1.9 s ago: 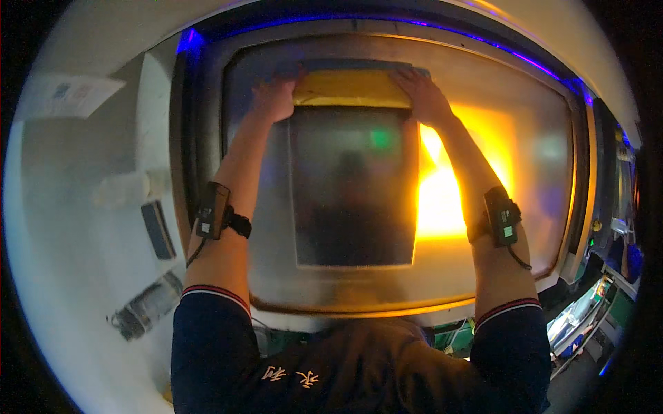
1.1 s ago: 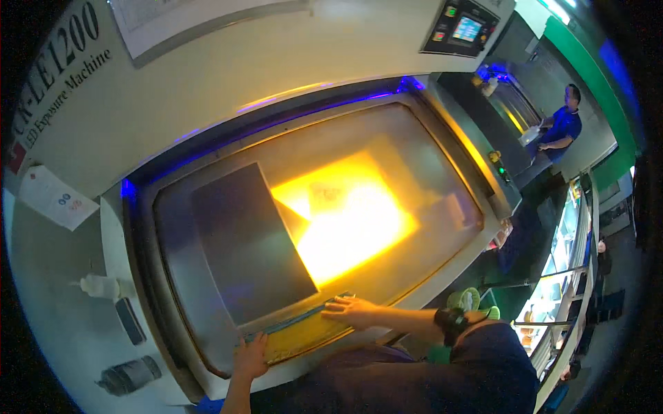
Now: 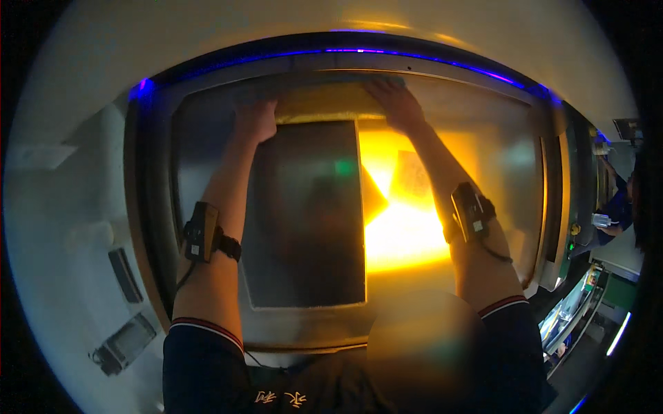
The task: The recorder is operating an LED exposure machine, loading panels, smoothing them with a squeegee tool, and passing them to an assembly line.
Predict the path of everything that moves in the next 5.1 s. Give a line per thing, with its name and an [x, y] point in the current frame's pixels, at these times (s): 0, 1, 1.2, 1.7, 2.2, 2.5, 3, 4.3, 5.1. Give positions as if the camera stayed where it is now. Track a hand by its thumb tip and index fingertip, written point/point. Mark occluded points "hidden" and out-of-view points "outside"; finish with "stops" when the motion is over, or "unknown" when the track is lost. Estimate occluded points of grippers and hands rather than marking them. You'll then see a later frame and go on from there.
yellow squeegee with blue edge: [324, 98] [381, 313] [396, 297] [425, 296] [427, 321] [348, 319] [350, 138] [345, 332] [314, 344]
exposure tray with clear hinged lid: [357, 202] [357, 202] [357, 202] [357, 202] [357, 202] [357, 202] [416, 212] [357, 170] hidden
left hand: [264, 120]/[276, 97] [312, 340]/[322, 311] [346, 343]/[356, 315] [371, 336]/[383, 307] [361, 334]/[375, 310] [287, 326]/[301, 301] [297, 182]/[292, 149] [309, 320]/[325, 300] [386, 287]/[376, 260]
right hand: [391, 109]/[367, 86] [407, 311]/[393, 300] [503, 271]/[510, 255] [553, 242]/[568, 239] [531, 246]/[538, 235] [424, 343]/[437, 330] [417, 350]/[423, 337] [407, 314]/[404, 300] [450, 271]/[445, 254]

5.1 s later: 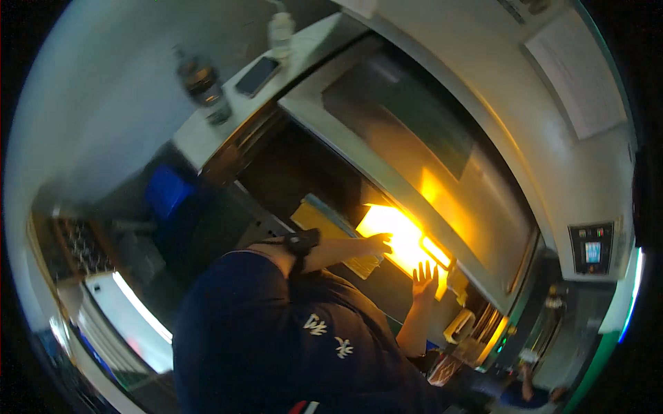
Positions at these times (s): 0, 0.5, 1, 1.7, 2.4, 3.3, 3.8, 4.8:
green circuit panel: [420, 116] [420, 116] [420, 116] [388, 199] [379, 256] outside outside outside
white circuit panel: hidden hidden hidden hidden outside outside outside [459, 364]
exposure tray with clear hinged lid: [435, 160] [409, 213] [428, 196] [546, 214] [546, 214] [546, 214] [546, 214] [525, 182]
left hand: [389, 252]/[390, 235] [387, 300]/[389, 299] [433, 341]/[457, 338] [328, 229]/[347, 189] [274, 224]/[304, 205] [327, 261]/[356, 252] [339, 238]/[355, 219] [586, 316]/[598, 289]
right hand: [436, 266]/[432, 261] [401, 323]/[398, 315] [433, 301]/[433, 285] [428, 264]/[426, 272] [356, 310]/[350, 313] [191, 385]/[200, 380] outside [421, 390]/[428, 386]

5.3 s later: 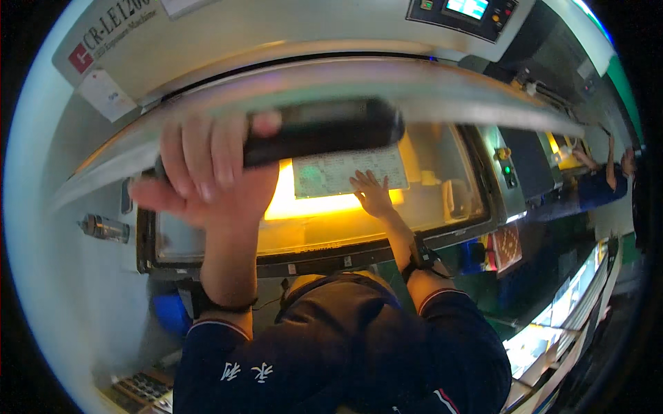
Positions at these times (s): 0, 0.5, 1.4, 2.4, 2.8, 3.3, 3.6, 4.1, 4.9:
yellow squeegee with blue edge: [232, 242] [232, 242] [232, 242] [232, 242] [234, 245] [246, 249] [280, 296] [408, 285] [321, 88]
white circuit panel: [347, 166] [342, 137] stops
exposure tray with clear hinged lid: [331, 93] [321, 161] stops
left hand: [128, 199]/[182, 194] [268, 290]/[288, 295] [292, 307]/[301, 304] [259, 275]/[245, 269] [256, 267]/[245, 259] [258, 272]/[249, 262] [273, 306]/[274, 294] [329, 272]/[341, 253] [288, 98]/[295, 86]
right hand: [356, 192]/[353, 178] [416, 274]/[412, 273] [458, 21]/[457, 10] [405, 211]/[411, 191] [406, 224]/[410, 206] [395, 246]/[402, 227] [402, 283]/[410, 259] [429, 255]/[416, 243] [358, 91]/[343, 79]

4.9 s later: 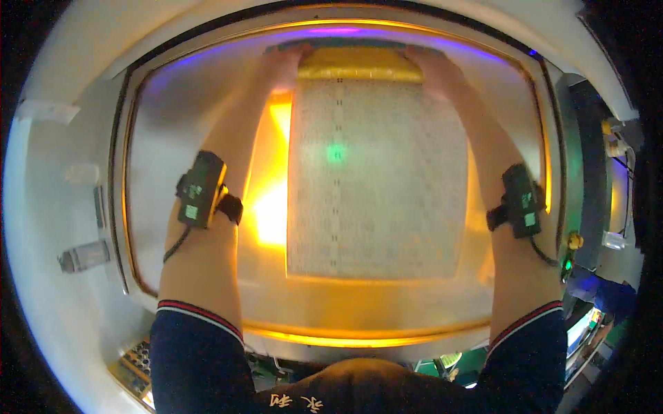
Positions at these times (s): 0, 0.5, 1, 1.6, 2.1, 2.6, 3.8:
yellow squeegee with blue edge: [357, 62] [354, 105] [396, 332] [418, 57] [428, 97] [416, 308] [295, 350]
left hand: [297, 65]/[311, 46] [295, 115]/[302, 81] [314, 327]/[340, 302] [357, 54]/[379, 35] [367, 104]/[385, 72] [343, 307]/[369, 278] [313, 370]/[305, 355]
right hand: [422, 74]/[399, 47] [420, 117]/[401, 87] [442, 326]/[431, 310] [481, 78]/[457, 51] [477, 117]/[466, 89] [451, 310]/[446, 290] [541, 250]/[563, 247]

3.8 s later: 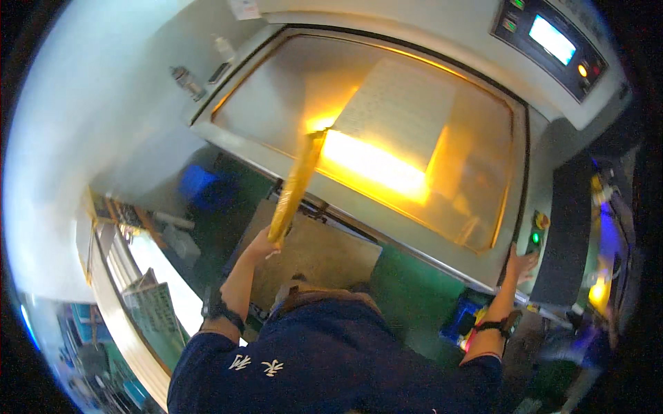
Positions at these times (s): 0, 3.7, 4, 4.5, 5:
yellow squeegee with blue edge: [295, 186] [332, 180] [332, 180] hidden hidden
exposure tray with clear hinged lid: hidden [310, 47] [339, 75] [330, 107] [193, 27]
left hand: [281, 246]/[283, 232] [251, 202]/[255, 196] [228, 180]/[233, 172] [241, 165]/[249, 167] [181, 105]/[210, 85]
right hand: [514, 245]/[538, 252] [329, 89]/[339, 76] [332, 147]/[348, 136] [299, 197]/[313, 206] [226, 153]/[225, 139]

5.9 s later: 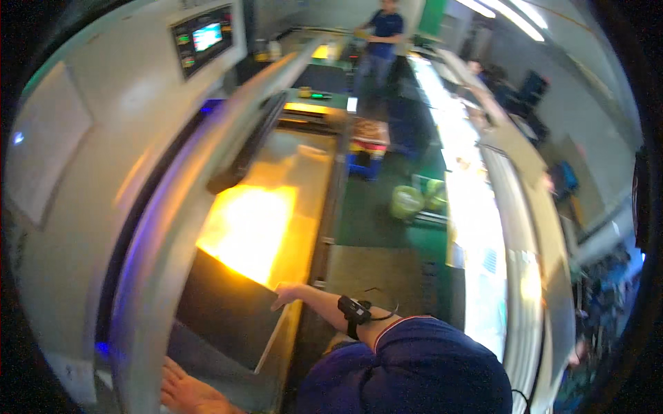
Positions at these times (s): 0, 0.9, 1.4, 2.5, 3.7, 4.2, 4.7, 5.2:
black panel: [228, 307] [502, 325] [515, 336] [515, 336] hidden hidden hidden hidden
black panel: hidden [550, 321] [551, 326] [276, 283] [229, 318] [200, 301] stops
exposure tray with clear hinged lid: [192, 207] [294, 140] [294, 140] [294, 140] [219, 237] [239, 245] stops
left hand: outside/[137, 377] [395, 314]/[387, 295] [437, 323]/[433, 309] [283, 318]/[273, 315] [290, 314]/[265, 311] [284, 294]/[268, 287] [275, 315]/[251, 310] [277, 306]/[253, 304]
right hand: [275, 308]/[284, 298] [473, 333]/[466, 333] [535, 290]/[527, 283] [396, 322]/[389, 316] [308, 224]/[305, 210] [351, 287]/[348, 276] [349, 289]/[347, 281] [364, 290]/[360, 288]

